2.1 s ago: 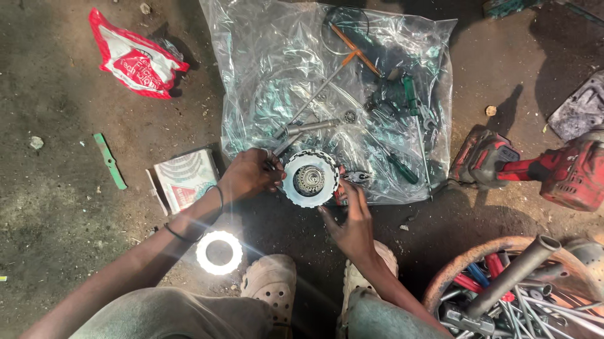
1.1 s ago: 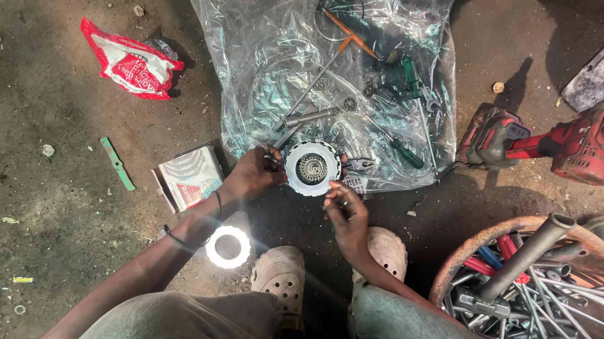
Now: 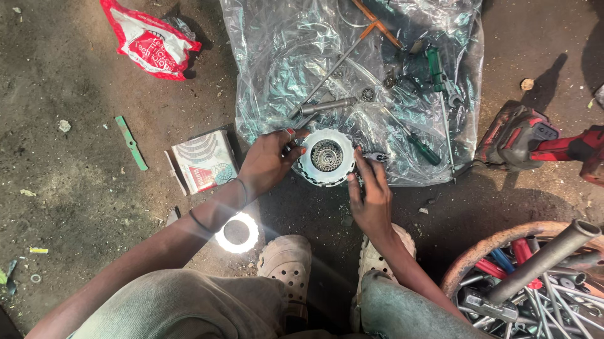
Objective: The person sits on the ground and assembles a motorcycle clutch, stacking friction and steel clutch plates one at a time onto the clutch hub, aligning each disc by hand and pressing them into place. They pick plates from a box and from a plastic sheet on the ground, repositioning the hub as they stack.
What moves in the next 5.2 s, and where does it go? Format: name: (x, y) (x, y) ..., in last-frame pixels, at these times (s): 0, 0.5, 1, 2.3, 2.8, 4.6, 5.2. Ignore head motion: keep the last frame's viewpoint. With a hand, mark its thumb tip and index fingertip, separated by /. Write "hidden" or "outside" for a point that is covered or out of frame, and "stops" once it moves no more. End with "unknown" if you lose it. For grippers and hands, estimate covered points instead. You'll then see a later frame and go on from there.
thin wire retaining ring: (366, 8) (366, 8) (366, 8) (366, 8) (366, 8) hidden (180, 85)
left hand: (301, 152)/(304, 134) (307, 179)/(304, 132) (307, 180)/(312, 137) (301, 168)/(293, 142) (314, 153)/(314, 133) (267, 88)/(259, 82) (214, 79)/(208, 75)
right hand: (351, 176)/(359, 150) (353, 199)/(362, 153) (346, 200)/(351, 160) (386, 192)/(394, 156) (378, 190)/(384, 151) unknown

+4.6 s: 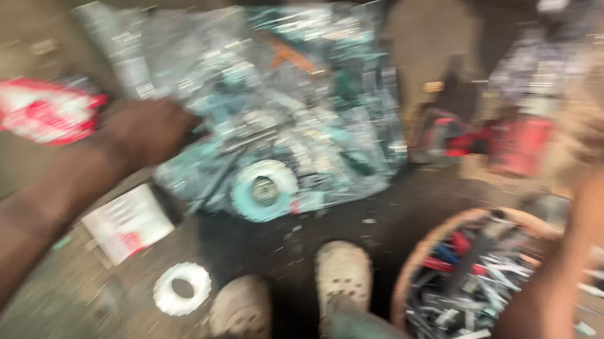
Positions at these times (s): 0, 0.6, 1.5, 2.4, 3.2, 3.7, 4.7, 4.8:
clutch assembly with toothed steel plate: (264, 190) (264, 190) (264, 190) (264, 190) (263, 190) (265, 188) (224, 221) (224, 221)
thin wire retaining ring: hidden (102, 142) (256, 167) (303, 211) (272, 182) (274, 181) (259, 184) (256, 184)
small steel socket: (545, 75) (542, 54) (359, 175) (333, 167) stops
left hand: (196, 128)/(188, 123) (140, 128)/(134, 124) (234, 145)/(246, 138) (246, 160)/(242, 151) (255, 174)/(254, 164) (257, 177)/(249, 178) (255, 163)/(271, 154) (247, 160)/(258, 147)

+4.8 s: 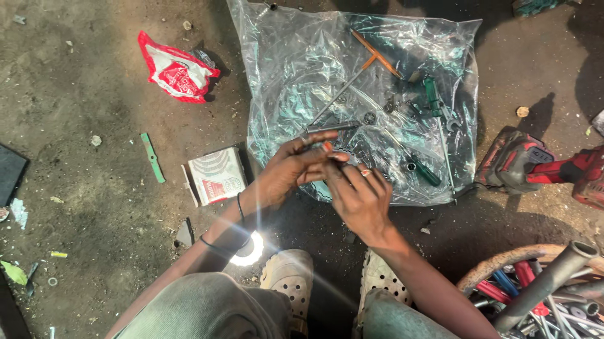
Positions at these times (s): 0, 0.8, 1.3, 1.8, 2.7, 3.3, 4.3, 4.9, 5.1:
clutch assembly with toothed steel plate: (323, 186) (323, 186) (335, 175) (335, 177) (347, 180) (345, 180) (360, 178) (350, 179) (348, 179)
thin wire retaining ring: (332, 170) (330, 171) (338, 175) (337, 182) (359, 188) (352, 188) (352, 188) (352, 182) (351, 182)
left hand: (326, 149)/(336, 141) (322, 157)/(329, 161) (323, 163)/(318, 150) (323, 171)/(325, 157) (344, 168)/(350, 148) (348, 165)/(360, 149) (356, 167)/(365, 151) (352, 160)/(356, 155) (352, 161)/(356, 155)
right hand: (333, 173)/(331, 163) (367, 155)/(376, 128) (365, 165)/(359, 153) (356, 165)/(348, 151) (368, 174)/(380, 176) (354, 173)/(370, 180) (379, 164)/(383, 166) (367, 175)/(380, 190) (363, 170)/(379, 185)

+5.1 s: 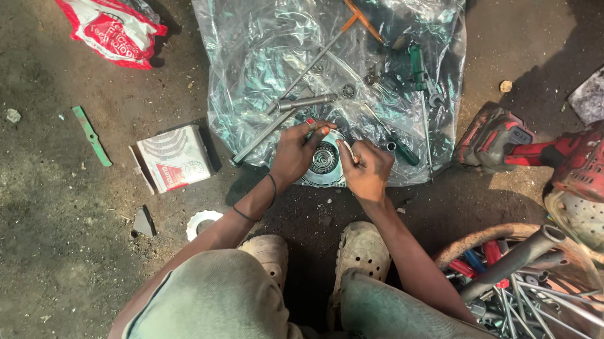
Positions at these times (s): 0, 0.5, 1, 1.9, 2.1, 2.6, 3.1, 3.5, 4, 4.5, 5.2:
thin wire retaining ring: (326, 154) (329, 155) (326, 153) (319, 144) (317, 146) (317, 148) (324, 151) (325, 156) (326, 157) (329, 160) (326, 153)
left hand: (327, 132)/(332, 125) (335, 131)/(340, 125) (329, 128)/(334, 125) (322, 123)/(309, 103) (320, 124)/(310, 104) (318, 125)/(320, 119) (326, 127)/(328, 122) (328, 131)/(330, 124) (333, 134)/(338, 128) (330, 134)/(338, 132) (343, 176)/(319, 122)
right hand: (339, 142)/(355, 157) (345, 142)/(361, 158) (402, 127)/(365, 146) (354, 170)/(334, 158) (346, 179)/(332, 159) (334, 145)/(344, 152) (335, 136)/(349, 149) (334, 141)/(342, 148) (337, 142)/(354, 155) (334, 142)/(351, 153) (339, 128)/(348, 140)

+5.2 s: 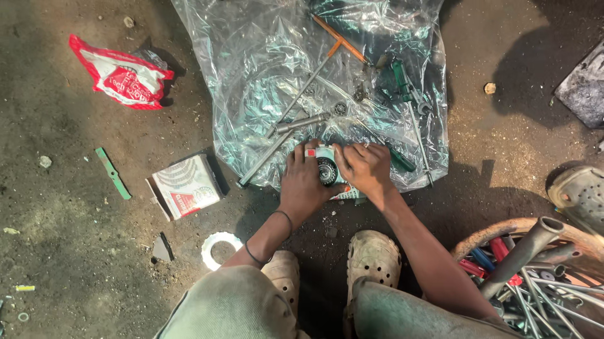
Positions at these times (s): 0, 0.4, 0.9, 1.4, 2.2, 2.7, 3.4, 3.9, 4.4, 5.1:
thin wire retaining ring: (327, 169) (330, 167) (331, 173) (327, 175) (327, 182) hidden hidden hidden hidden hidden
green-handled screwdriver: (394, 153) (394, 153) (394, 153) (394, 153) (394, 153) (394, 153) (400, 153) (401, 203) (396, 204) (393, 207)
left hand: (345, 190)/(317, 142) (347, 188)/(320, 150) (349, 194)/(321, 145) (340, 197)/(325, 144) (336, 203)/(326, 151) (340, 201)/(326, 150) (338, 191)/(322, 143) (341, 187)/(324, 146) stops
right hand: (337, 145)/(347, 155) (350, 157)/(349, 153) (345, 167)/(349, 156) (341, 172)/(347, 156) (338, 189)/(347, 175) (471, 146)/(461, 141) (401, 168)/(414, 152) (415, 219)/(419, 209) (407, 217)/(408, 210) (411, 208)/(401, 224)

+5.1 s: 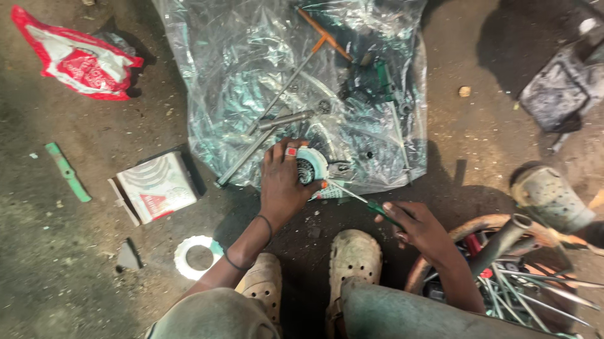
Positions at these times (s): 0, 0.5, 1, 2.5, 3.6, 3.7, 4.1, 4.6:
clutch assembly with toothed steel plate: (305, 169) (305, 170) (305, 171) (287, 170) (300, 165) (302, 167) (307, 170) (311, 172)
green-handled screwdriver: (373, 205) (365, 194) (308, 205) (231, 87) (307, 100) (304, 101) (303, 100) (296, 99)
left hand: (322, 185)/(304, 141) (322, 185)/(304, 142) (311, 178)/(299, 144) (306, 186)/(286, 144) (314, 193)/(297, 129) (316, 200)/(299, 129) (322, 203)/(305, 135) (324, 203)/(308, 138)
right hand: (387, 206)/(377, 221) (367, 203)/(364, 189) (303, 213)/(303, 200) (225, 111)/(230, 80) (289, 102)/(299, 74) (286, 102)/(296, 77) (287, 94)/(295, 87) (283, 96)/(287, 86)

